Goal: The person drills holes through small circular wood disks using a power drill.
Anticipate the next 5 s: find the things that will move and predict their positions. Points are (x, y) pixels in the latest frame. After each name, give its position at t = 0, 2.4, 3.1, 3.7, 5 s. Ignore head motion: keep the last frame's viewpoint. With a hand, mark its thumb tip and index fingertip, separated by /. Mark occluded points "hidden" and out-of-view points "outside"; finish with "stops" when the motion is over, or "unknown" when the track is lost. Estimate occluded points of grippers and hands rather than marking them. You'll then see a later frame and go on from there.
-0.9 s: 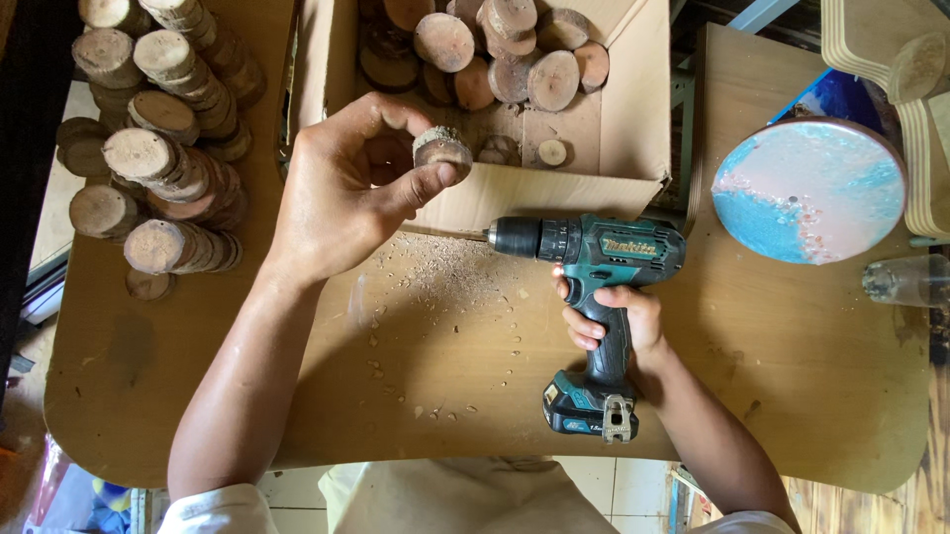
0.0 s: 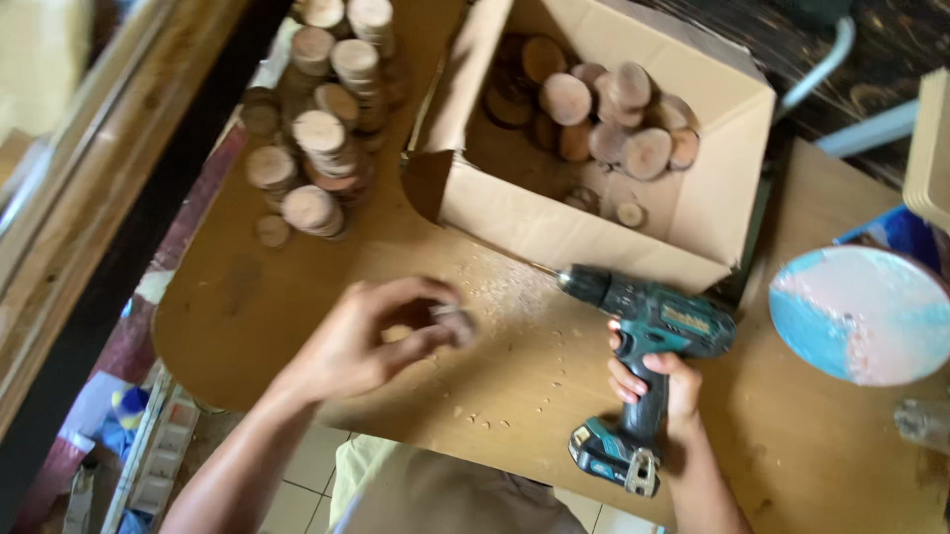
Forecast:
teal cordless power drill: (650, 338) (670, 340) (651, 336) stops
small wood disk: (454, 325) (294, 241) stops
left hand: (458, 335)/(465, 317) (279, 181)/(273, 157) (577, 254)/(552, 230) (640, 230)/(650, 230) (621, 212)/(622, 218)

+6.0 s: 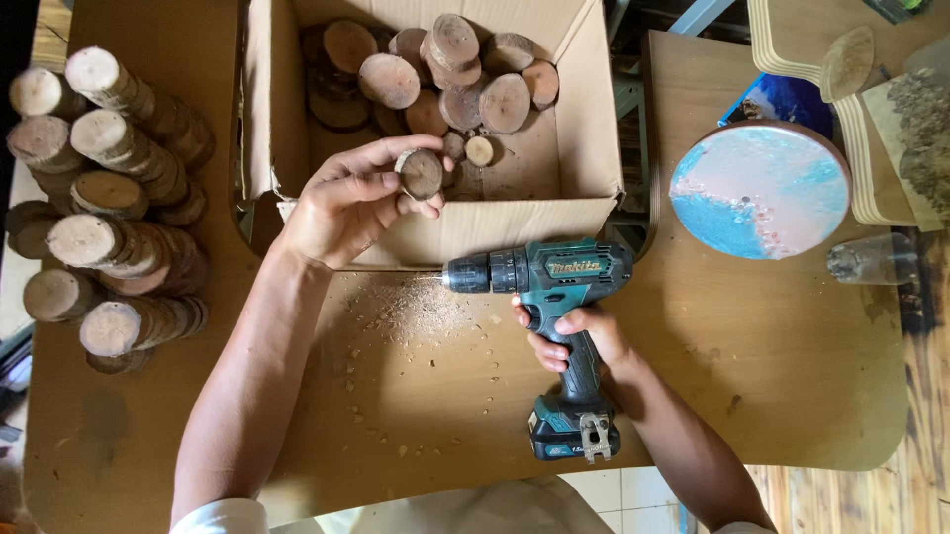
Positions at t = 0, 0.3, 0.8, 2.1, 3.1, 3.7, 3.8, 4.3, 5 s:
teal cordless power drill: (561, 292) (564, 294) (623, 283) (618, 292) (608, 279) (611, 272) (611, 271) (597, 273) (603, 277)
small wood disk: (420, 174) (420, 181) (423, 190) (430, 217) (415, 218) (420, 219) (420, 220) (436, 229) (436, 223)
left hand: (392, 181)/(436, 142) (397, 170)/(435, 135) (400, 202)/(435, 158) (412, 232)/(448, 183) (409, 239)/(434, 193) (418, 244)/(435, 187) (420, 246)/(435, 188) (434, 258)/(451, 199) (438, 245)/(449, 199)
right hand: (562, 322)/(520, 314) (568, 329)/(524, 314) (609, 337)/(564, 303) (596, 346)/(558, 310) (604, 323)/(552, 299) (604, 320)/(569, 304) (602, 320)/(568, 303) (592, 323)/(560, 307) (601, 321)/(568, 308)

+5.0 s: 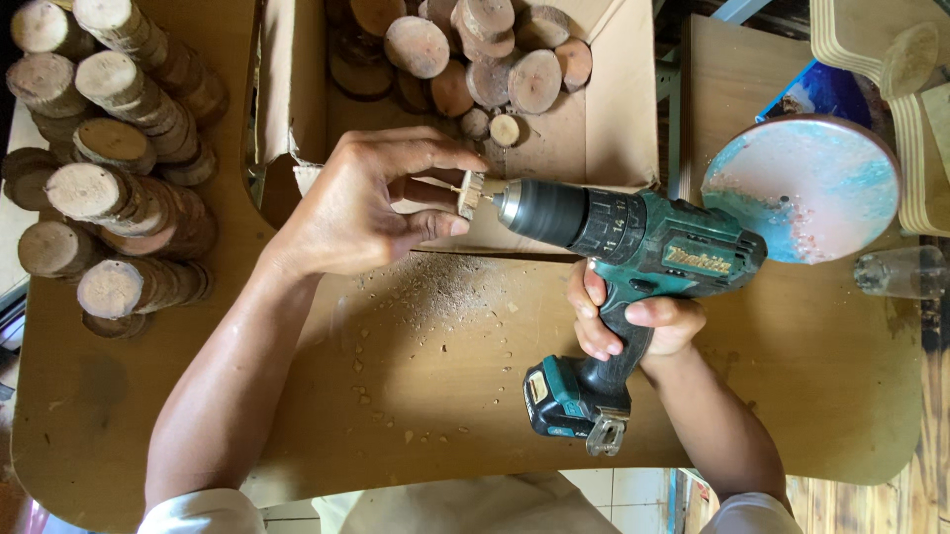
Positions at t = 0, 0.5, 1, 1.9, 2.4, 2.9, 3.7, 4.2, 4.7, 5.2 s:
teal cordless power drill: (641, 267) (639, 266) (655, 265) (591, 297) (586, 304) (587, 297) (588, 300) (578, 308) (580, 302) (581, 299)
small wood disk: (471, 194) (478, 196) (395, 138) (381, 382) (48, 351) (95, 314) hidden hidden hidden hidden
left hand: (472, 219)/(487, 170) (481, 222)/(490, 170) (390, 180)/(413, 112) (364, 423)/(367, 367) (90, 362)/(11, 340) (130, 321)/(59, 303) (462, 168)/(417, 159) (475, 184)/(445, 188) (500, 188)/(523, 187) (510, 153)/(512, 149)
right hand: (637, 314)/(599, 298) (635, 314)/(597, 299) (653, 314)/(613, 297) (601, 331)/(545, 314) (593, 331)/(542, 308) (594, 329)/(545, 311) (601, 333)/(552, 343) (594, 343)/(544, 342) (593, 339)/(547, 341) (596, 333)/(548, 344)

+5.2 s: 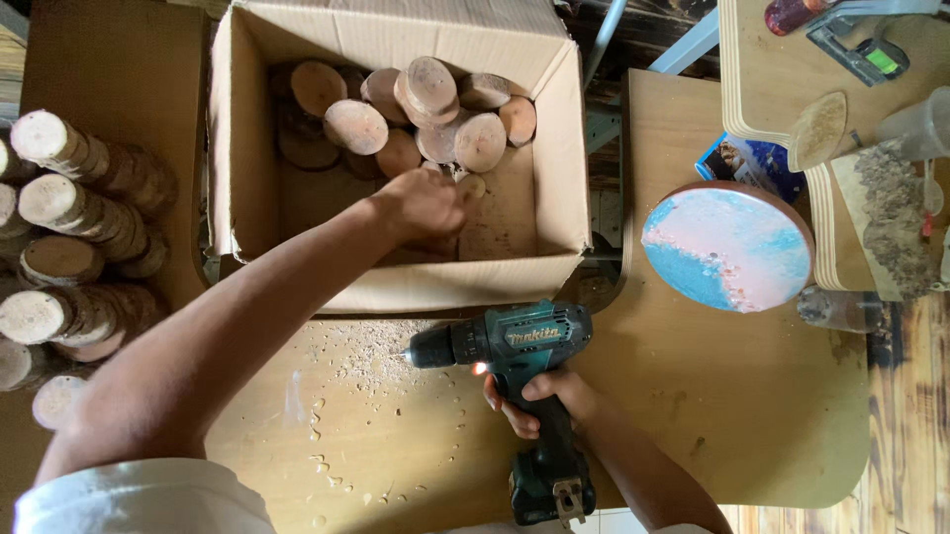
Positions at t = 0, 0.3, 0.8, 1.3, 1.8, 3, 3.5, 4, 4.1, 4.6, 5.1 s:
teal cordless power drill: (522, 356) (518, 356) (524, 354) (529, 365) (529, 367) (569, 370) (567, 372) (570, 366) (569, 366) (563, 361) (562, 361)
small wood disk with rough bark: hidden (458, 139) (440, 258) (403, 306) (395, 292) (384, 281) (380, 282) (374, 287) (374, 289) (376, 291) (379, 297)
left hand: (457, 208)/(459, 204) (441, 168)/(468, 132) (415, 298)/(460, 222) (373, 322)/(426, 273) (377, 324)/(414, 257) (374, 299)/(393, 262) (378, 306)/(388, 268) (372, 322)/(375, 277) (372, 323)/(375, 279) (377, 326)/(378, 282) (382, 330)/(385, 286)
right hand: (535, 392)/(494, 399) (531, 391)/(482, 383) (529, 392)/(481, 378) (532, 399)/(489, 389) (535, 401)/(494, 393) (541, 421)/(507, 388) (538, 420)/(507, 375) (544, 411)/(515, 389) (543, 410)/(514, 389) (536, 406)/(515, 389) (535, 408)/(514, 391)

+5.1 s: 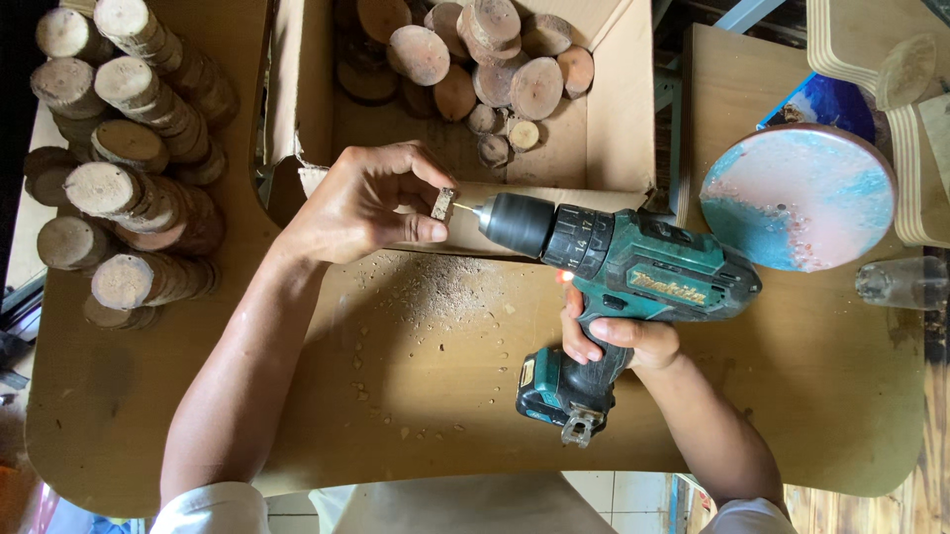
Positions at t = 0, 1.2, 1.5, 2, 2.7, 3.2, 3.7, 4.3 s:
teal cordless power drill: (626, 285) (625, 283) (621, 283) (654, 293) (597, 301) (584, 303) (588, 300) (595, 296)
small wood disk with rough bark: (442, 205) (457, 204) (457, 205) (392, 173) (228, 387) (74, 312) (95, 310) (95, 310)
left hand: (444, 237)/(450, 194) (457, 236)/(463, 196) (456, 237)/(464, 192) (372, 188)/(411, 125) (243, 430)/(232, 359) (125, 313)/(60, 296) (85, 304)/(6, 300) (474, 159)/(494, 126)
right hand: (595, 332)/(571, 317) (595, 335)/(571, 318) (595, 331)/(570, 313) (637, 339)/(596, 309) (599, 337)/(563, 312) (587, 335)/(549, 311) (591, 335)/(553, 317) (598, 333)/(548, 313)

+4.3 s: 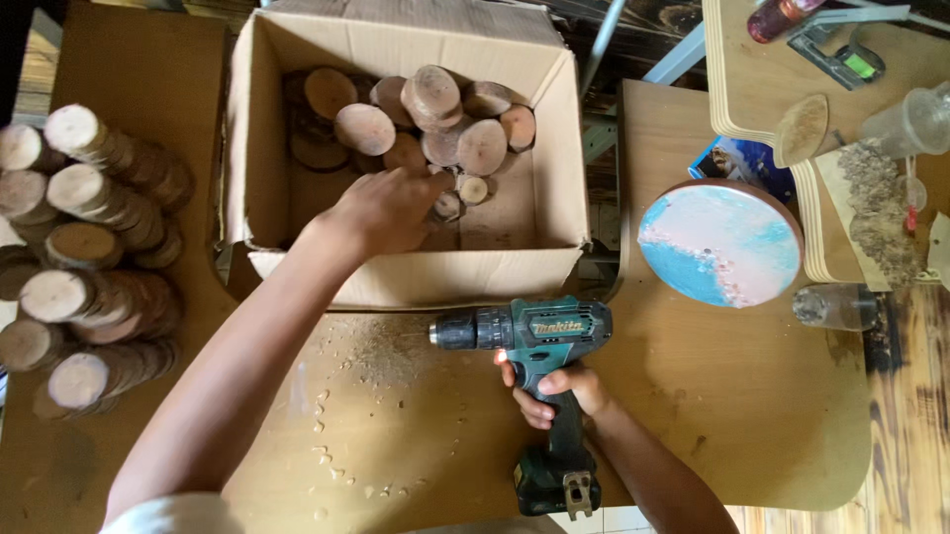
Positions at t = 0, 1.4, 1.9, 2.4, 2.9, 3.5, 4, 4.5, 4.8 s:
teal cordless power drill: (543, 349) (543, 349) (569, 370) (571, 371) stops
small wood disk: (445, 205) (422, 258) (403, 257) (407, 254) (405, 259) (410, 262) stops
left hand: (422, 226)/(440, 193) (405, 311)/(439, 240) (383, 284)/(412, 252) (387, 292)/(417, 241) (383, 286)/(417, 243) (381, 288)/(419, 252) (379, 292)/(418, 256) stops
right hand: (546, 386)/(502, 366) (545, 386)/(503, 371) (560, 410)/(521, 381) (541, 410)/(506, 371) (540, 414)/(509, 375) (541, 418)/(512, 383) stops

